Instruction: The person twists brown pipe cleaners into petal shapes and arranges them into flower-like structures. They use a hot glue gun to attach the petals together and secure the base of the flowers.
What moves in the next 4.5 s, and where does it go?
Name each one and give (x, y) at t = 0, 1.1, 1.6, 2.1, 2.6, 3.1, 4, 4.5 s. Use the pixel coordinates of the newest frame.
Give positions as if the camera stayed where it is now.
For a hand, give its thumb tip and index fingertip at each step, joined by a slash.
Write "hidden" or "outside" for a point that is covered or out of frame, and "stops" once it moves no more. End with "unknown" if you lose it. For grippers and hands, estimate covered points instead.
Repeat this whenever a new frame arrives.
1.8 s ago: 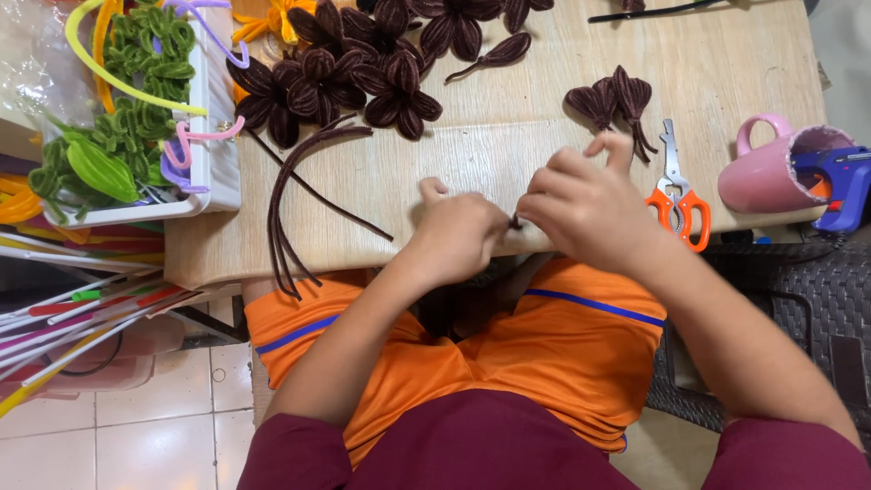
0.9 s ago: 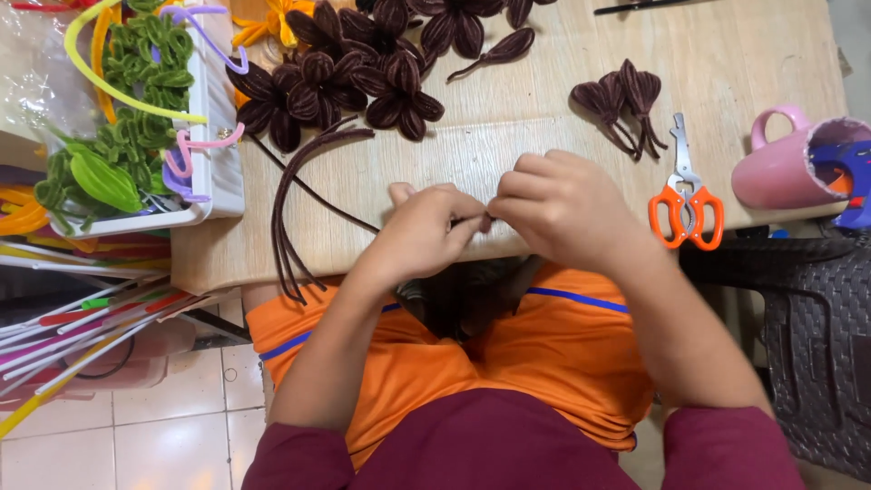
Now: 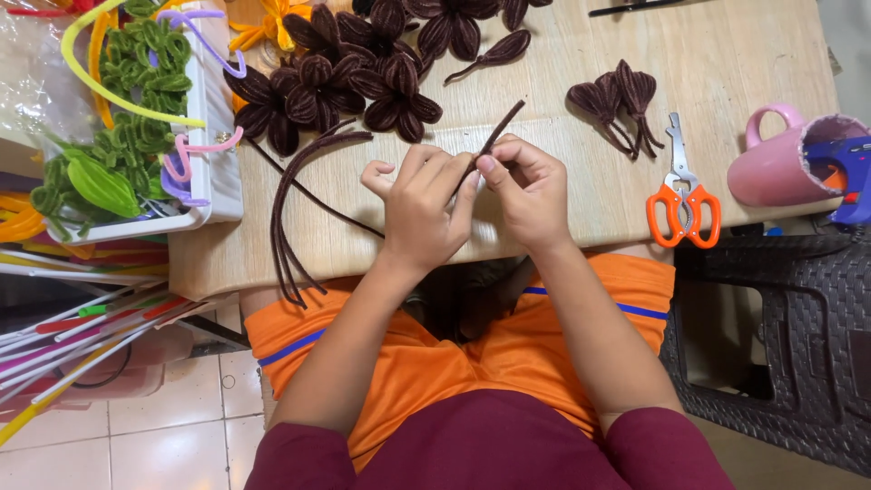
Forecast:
brown pipe cleaner petal: (465, 174) (453, 155) (511, 174) (488, 161) (493, 156) (494, 142) (515, 68) (515, 68)
pair of brown petals: (630, 93) (630, 93) (630, 93) (630, 93) (630, 93) (630, 93) (630, 93) (579, 95)
pair of brown petals: (595, 98) (595, 98) (595, 98) (595, 98) (595, 98) (595, 98) (595, 98) (556, 108)
left hand: (470, 170)/(474, 163) (487, 153)/(513, 160) (514, 190)/(511, 223) (490, 175)/(486, 210) (488, 170)/(494, 194) (486, 158)/(499, 184) (378, 179)/(383, 169) (406, 192)/(415, 188)
right hand: (482, 156)/(484, 167) (479, 185)/(480, 171) (490, 192)/(473, 167) (529, 129)/(494, 143) (504, 156)/(482, 141) (509, 138)/(495, 120) (537, 122)/(536, 111) (570, 133)/(591, 106)

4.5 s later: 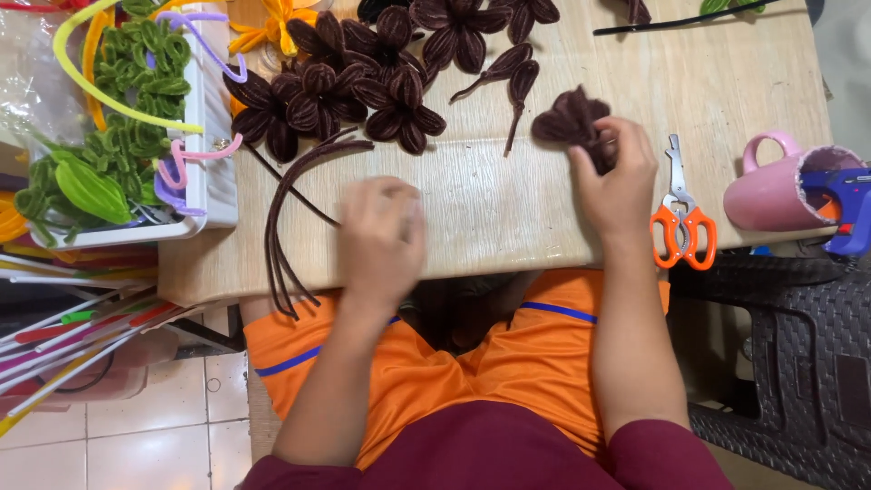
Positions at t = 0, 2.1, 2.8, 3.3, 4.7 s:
pair of brown petals: (582, 116) (472, 135) (456, 127) (465, 131) (464, 131)
blue hot glue gun: (844, 200) hidden (555, 168) stops
left hand: (407, 206)/(417, 202) (469, 156)/(461, 142) (458, 149)/(453, 145) (464, 156)/(460, 148) (464, 153)/(462, 145)

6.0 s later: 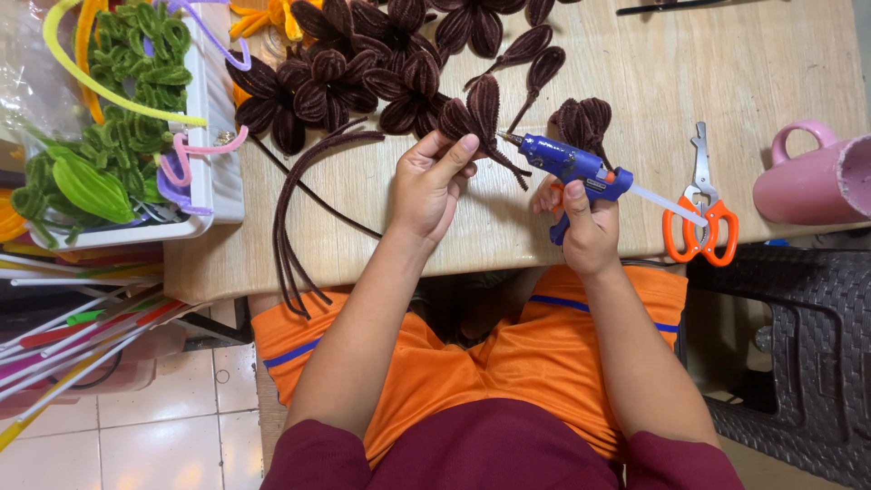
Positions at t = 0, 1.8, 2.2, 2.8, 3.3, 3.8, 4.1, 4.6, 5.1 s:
pair of brown petals: (589, 120) (589, 120) (589, 120) (642, 94) (641, 110) (584, 122) (588, 123) (569, 136) (592, 132)
brown pipe cleaner petal: (569, 121) (569, 121) (569, 121) (597, 106) (533, 136) stops
blue hot glue gun: (572, 169) hidden hidden (870, 174) stops

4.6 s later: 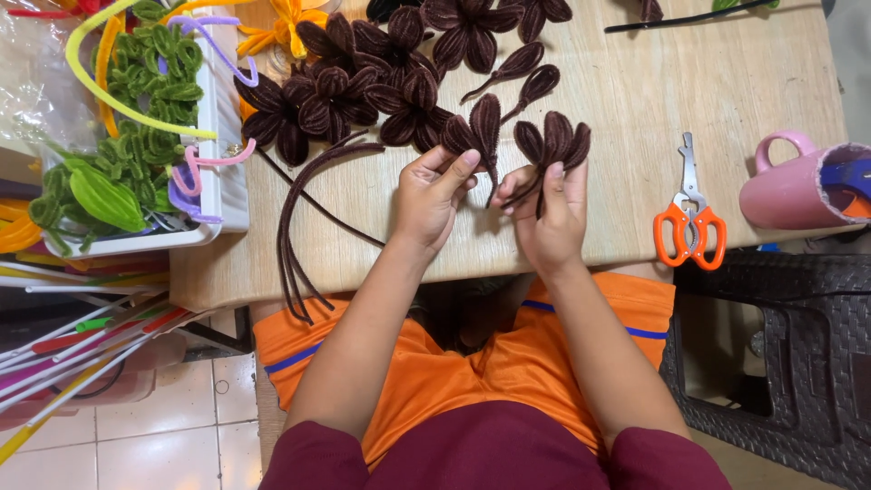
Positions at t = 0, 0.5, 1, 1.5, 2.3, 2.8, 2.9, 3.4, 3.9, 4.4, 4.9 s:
pair of brown petals: (475, 132) (471, 131) (469, 131) (475, 135) (482, 138) (486, 141) (486, 142) (483, 145) stops
pair of brown petals: (565, 144) (586, 140) (602, 143) (583, 144) (561, 143) (541, 150) (541, 149) (538, 149) stops
left hand: (475, 159)/(474, 151) (473, 157)/(472, 150) (470, 158)/(469, 150) (477, 161)/(474, 151) (485, 162)/(482, 157) (496, 161)/(491, 153) (499, 162)/(492, 154) (502, 169)/(489, 153) (501, 170)/(487, 153) (502, 170)/(492, 159) (502, 177)/(498, 167)
right hand: (565, 165)/(559, 142) (581, 158)/(577, 153) (567, 168)/(565, 146) (550, 169)/(555, 152) (543, 166)/(548, 162) (515, 170)/(521, 166) (517, 169)/(522, 165) (510, 173)/(515, 166) (506, 171)/(510, 163) stops

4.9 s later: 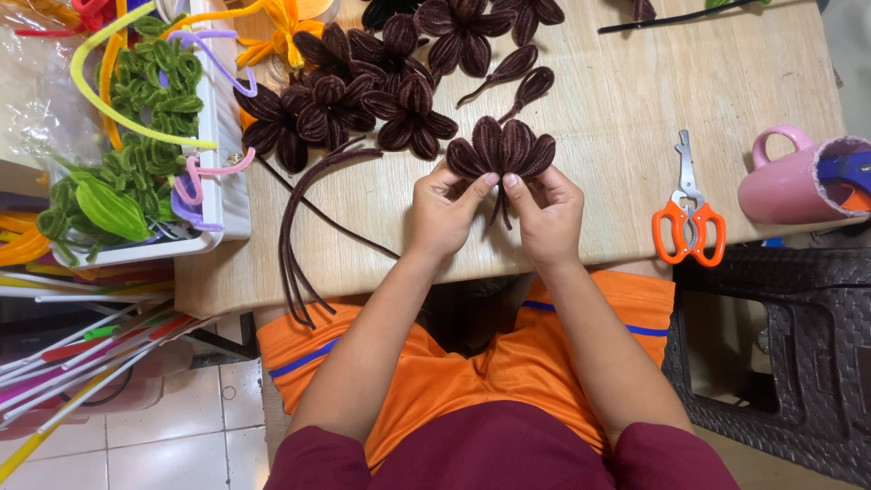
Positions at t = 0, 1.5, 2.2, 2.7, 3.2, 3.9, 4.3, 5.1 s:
right hand: (505, 173)/(508, 159) (505, 174)/(507, 167) (504, 175)/(504, 185) stops

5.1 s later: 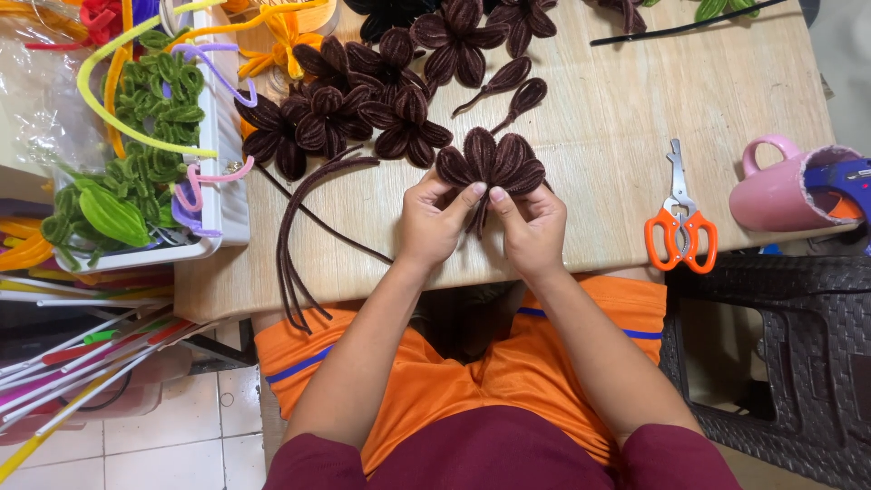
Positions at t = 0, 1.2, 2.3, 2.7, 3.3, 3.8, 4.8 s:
pair of brown petals: (467, 159) (464, 159) (461, 158) (462, 159) (459, 160) (454, 158) (441, 155)
pair of brown petals: (516, 166) (515, 168) (514, 165) (514, 160) (511, 164) (506, 165) (487, 149)
left hand: (484, 186)/(481, 177) (485, 181)/(481, 186) (483, 185)/(480, 174) (483, 186)/(479, 175) (484, 185)/(477, 171) (485, 180)/(480, 180) (468, 179)/(462, 171)
right hand: (492, 186)/(492, 197) (481, 195)/(493, 180) (493, 184)/(496, 175) (494, 177)/(496, 169) (489, 185)/(489, 172) (469, 208)/(484, 199) (482, 195)/(477, 194)

